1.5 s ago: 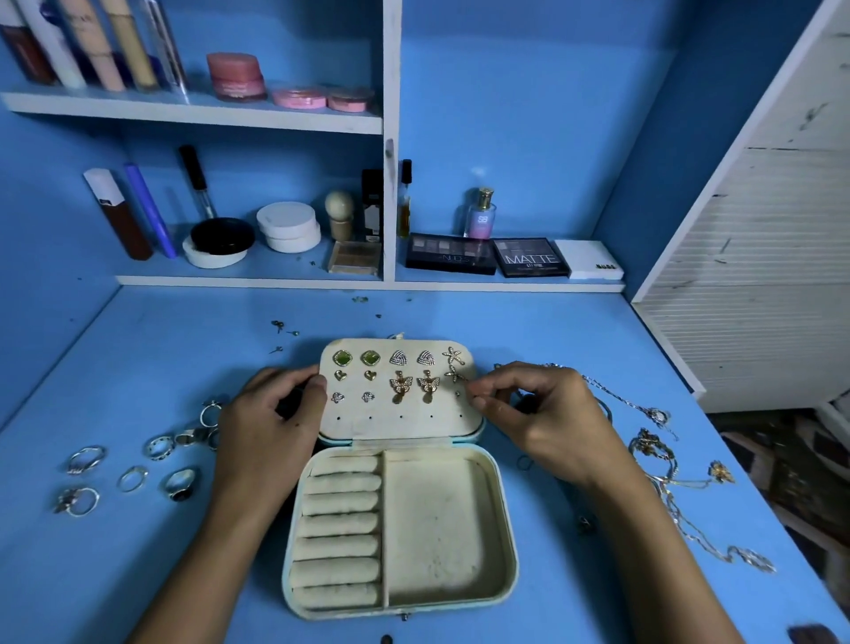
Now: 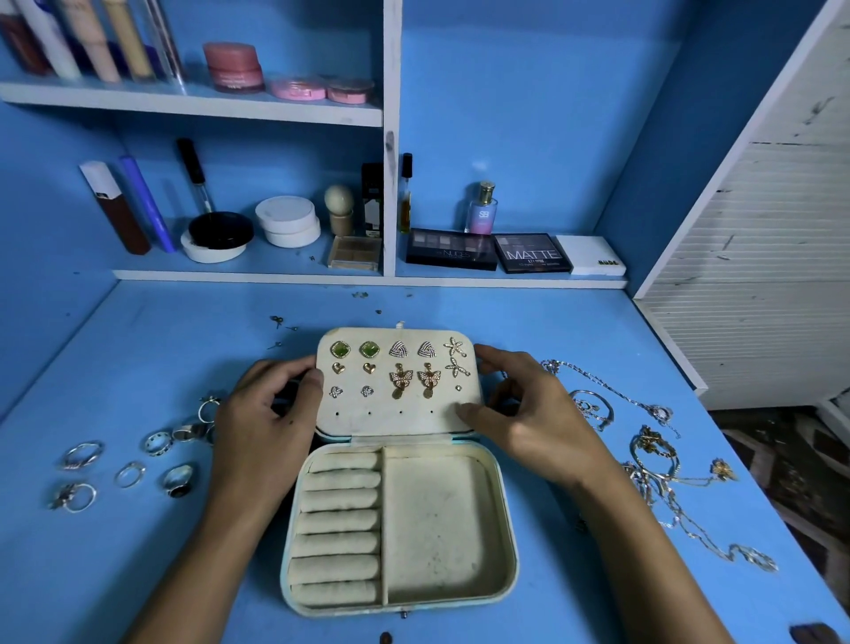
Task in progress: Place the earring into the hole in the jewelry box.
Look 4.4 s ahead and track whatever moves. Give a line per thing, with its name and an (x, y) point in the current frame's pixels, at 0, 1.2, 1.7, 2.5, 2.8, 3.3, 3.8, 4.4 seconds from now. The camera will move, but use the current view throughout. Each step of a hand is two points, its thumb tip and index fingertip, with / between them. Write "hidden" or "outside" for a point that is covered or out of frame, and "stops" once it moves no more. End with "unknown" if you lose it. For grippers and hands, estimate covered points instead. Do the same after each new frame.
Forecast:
cream earring holder panel: (397, 382) (398, 378) (399, 379) (398, 378) (400, 378) (402, 375) (404, 435) (397, 457)
left hand: (314, 375)/(327, 362) (335, 285)/(342, 284) (355, 303)/(361, 292) (361, 293)/(358, 297) (335, 277)/(333, 275) (309, 278)/(316, 278) (313, 274)/(323, 268) (368, 316)/(368, 319)
right hand: (460, 403)/(464, 347) (460, 404)/(465, 358) (455, 405)/(464, 359) (458, 405)/(467, 358) (458, 405)/(469, 357) (463, 407)/(484, 357) (477, 430)/(487, 420) (488, 442)/(487, 428)

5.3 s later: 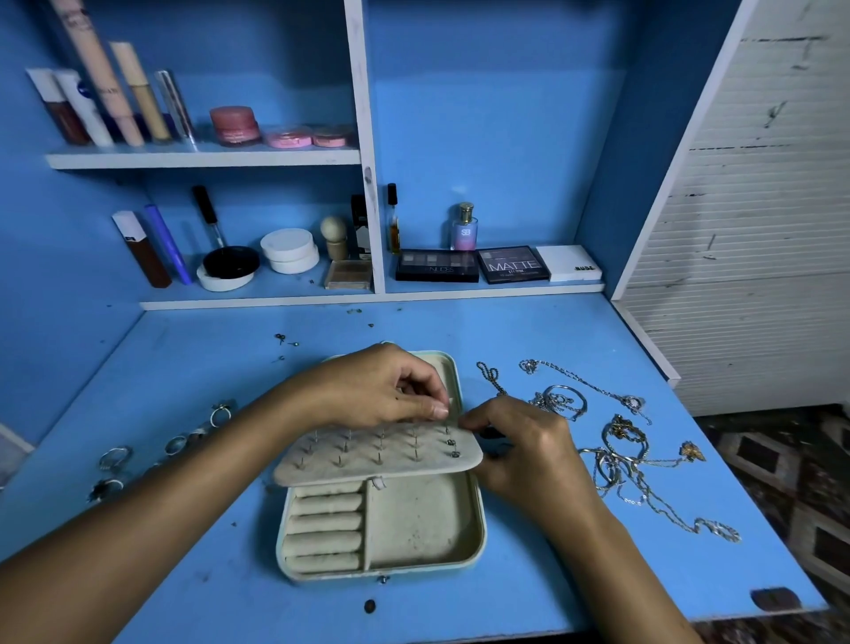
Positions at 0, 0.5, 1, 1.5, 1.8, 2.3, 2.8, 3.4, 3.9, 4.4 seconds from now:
cream earring holder panel: (379, 453) (378, 453) (377, 453) (377, 453) (377, 452) (376, 451) (376, 454) (375, 450) (379, 432) (378, 377)
left hand: (449, 412)/(453, 411) (450, 413)/(452, 413) (450, 420)/(454, 419) (452, 418)/(452, 420) (452, 416)/(452, 417) (447, 419)/(449, 421) (447, 421)/(449, 423) (446, 421)/(450, 423) (402, 364)/(403, 366) (307, 332)/(326, 337)
right hand: (459, 437)/(464, 425) (459, 438)/(464, 427) (456, 438)/(463, 428) (459, 438)/(463, 428) (459, 439)/(464, 427) (459, 439)/(463, 427) (460, 440)/(464, 427) (459, 436)/(463, 425) (457, 423)/(462, 418) (441, 405)/(449, 384)

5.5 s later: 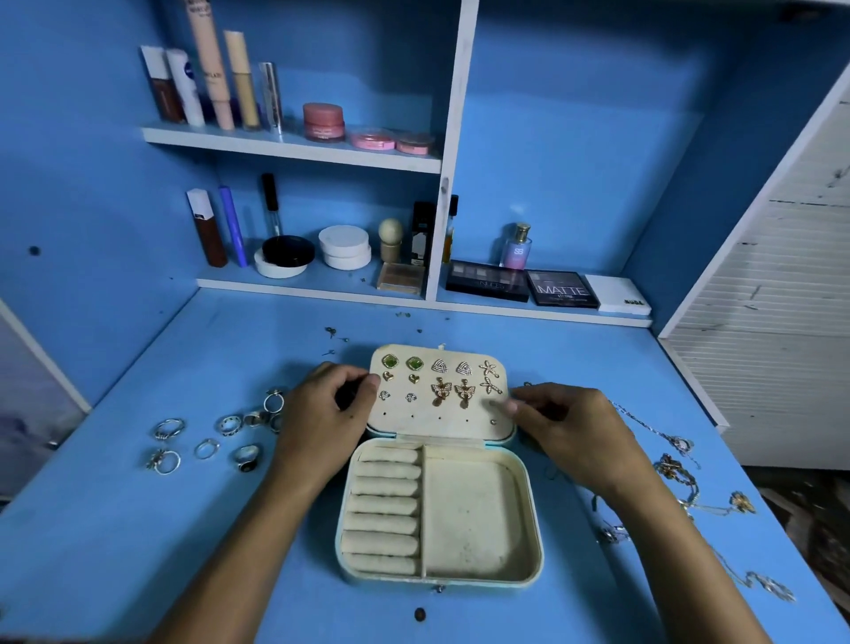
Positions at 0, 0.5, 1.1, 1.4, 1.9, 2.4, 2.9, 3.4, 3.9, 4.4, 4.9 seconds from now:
cream earring holder panel: (440, 393) (440, 396) (427, 398) (423, 397) (422, 396) (438, 393) stops
small silver stud earring: hidden hidden hidden hidden (358, 327) (427, 304) (491, 339) (476, 393) (475, 414) (474, 418) (468, 418)
right hand: (503, 401)/(506, 402) (440, 313)/(441, 310) (349, 338)/(353, 329) (344, 340)/(346, 332) (365, 326)/(362, 328) (433, 309)/(431, 305) (498, 340)/(491, 335) (483, 399)/(475, 395) (478, 416)/(478, 414) (479, 421)/(478, 422) (468, 420)/(474, 415)

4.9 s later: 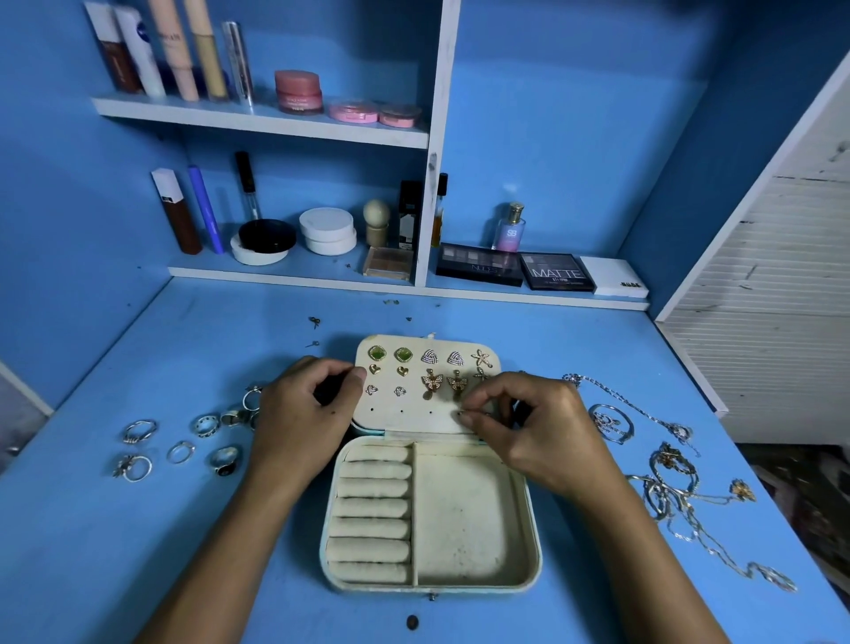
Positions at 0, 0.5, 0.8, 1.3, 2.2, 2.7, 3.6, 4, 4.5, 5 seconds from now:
cream earring holder panel: (426, 385) (429, 381) (429, 379) (430, 380) (431, 380) (432, 379) (434, 400) (432, 447) stops
left hand: (356, 370)/(359, 376) (354, 370)/(357, 368) (355, 368)/(360, 367) (345, 329)/(353, 335) (411, 318)/(414, 310) (406, 317)/(411, 319) (406, 280)/(402, 284) (419, 312)/(419, 312) (451, 392)/(458, 384) (461, 415)/(467, 411)
right hand: (461, 414)/(467, 409) (469, 400)/(508, 330) (456, 409)/(476, 347) (455, 410)/(485, 344) (456, 412)/(487, 342) (459, 414)/(490, 342) (459, 428)/(514, 338) (487, 445)/(492, 415) (477, 454)/(486, 423) (481, 446)/(487, 436)

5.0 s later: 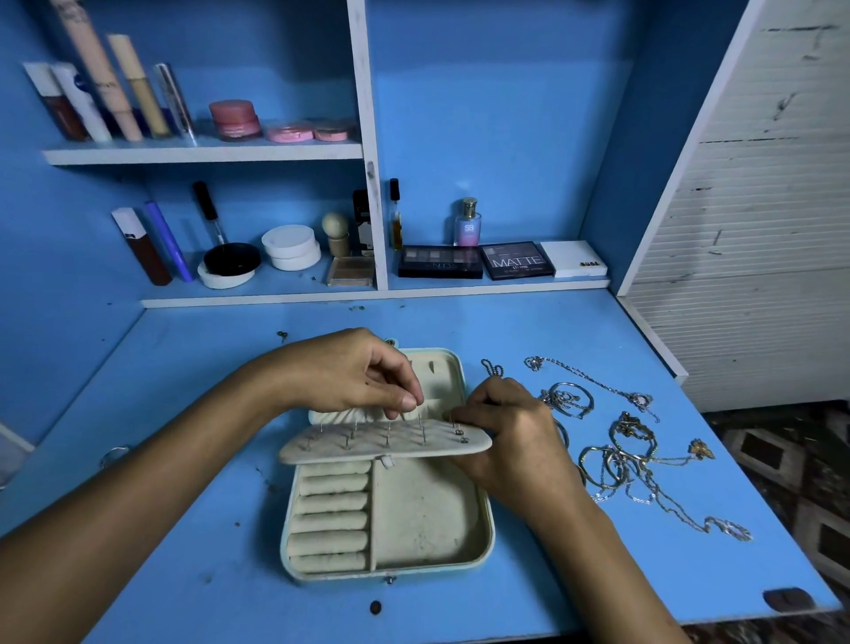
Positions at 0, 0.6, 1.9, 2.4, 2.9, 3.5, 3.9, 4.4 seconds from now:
cream earring holder panel: (385, 441) (385, 440) (384, 436) (384, 436) (383, 434) (382, 433) (383, 424) (383, 384)
left hand: (413, 407)/(420, 403) (423, 413)/(427, 410) (422, 409)/(431, 411) (426, 413)/(430, 418) (417, 410)/(426, 413) (418, 416)/(428, 420) (398, 341)/(390, 361) (305, 327)/(324, 344)
right hand: (438, 434)/(444, 424) (434, 433)/(441, 422) (438, 425)/(440, 419) (439, 429)/(443, 421) (436, 421)/(444, 418) (438, 422)/(446, 419) (430, 429)/(474, 415) (412, 415)/(478, 404)

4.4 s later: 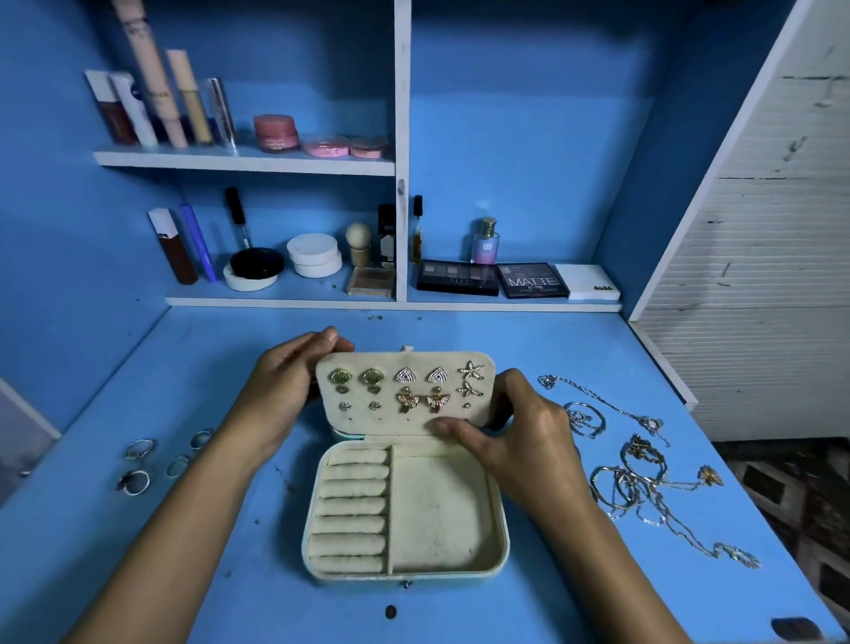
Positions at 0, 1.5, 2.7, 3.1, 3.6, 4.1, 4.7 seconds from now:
cream earring holder panel: (405, 393) (410, 393) (383, 397) (397, 396) (407, 395) (397, 395) (394, 395)
tiny stud earring: hidden (293, 359) (292, 357) (313, 334) (371, 331) (404, 383) (408, 402)
left hand: (332, 333)/(349, 351) (339, 377)/(341, 383) (339, 375)/(341, 384) (339, 375)/(342, 380) stops
right hand: (432, 424)/(496, 418) (449, 323)/(453, 334) (304, 356)/(300, 354) (330, 333)/(324, 336) (389, 341)/(381, 334) (418, 383)/(410, 384) (423, 409)/(419, 394)

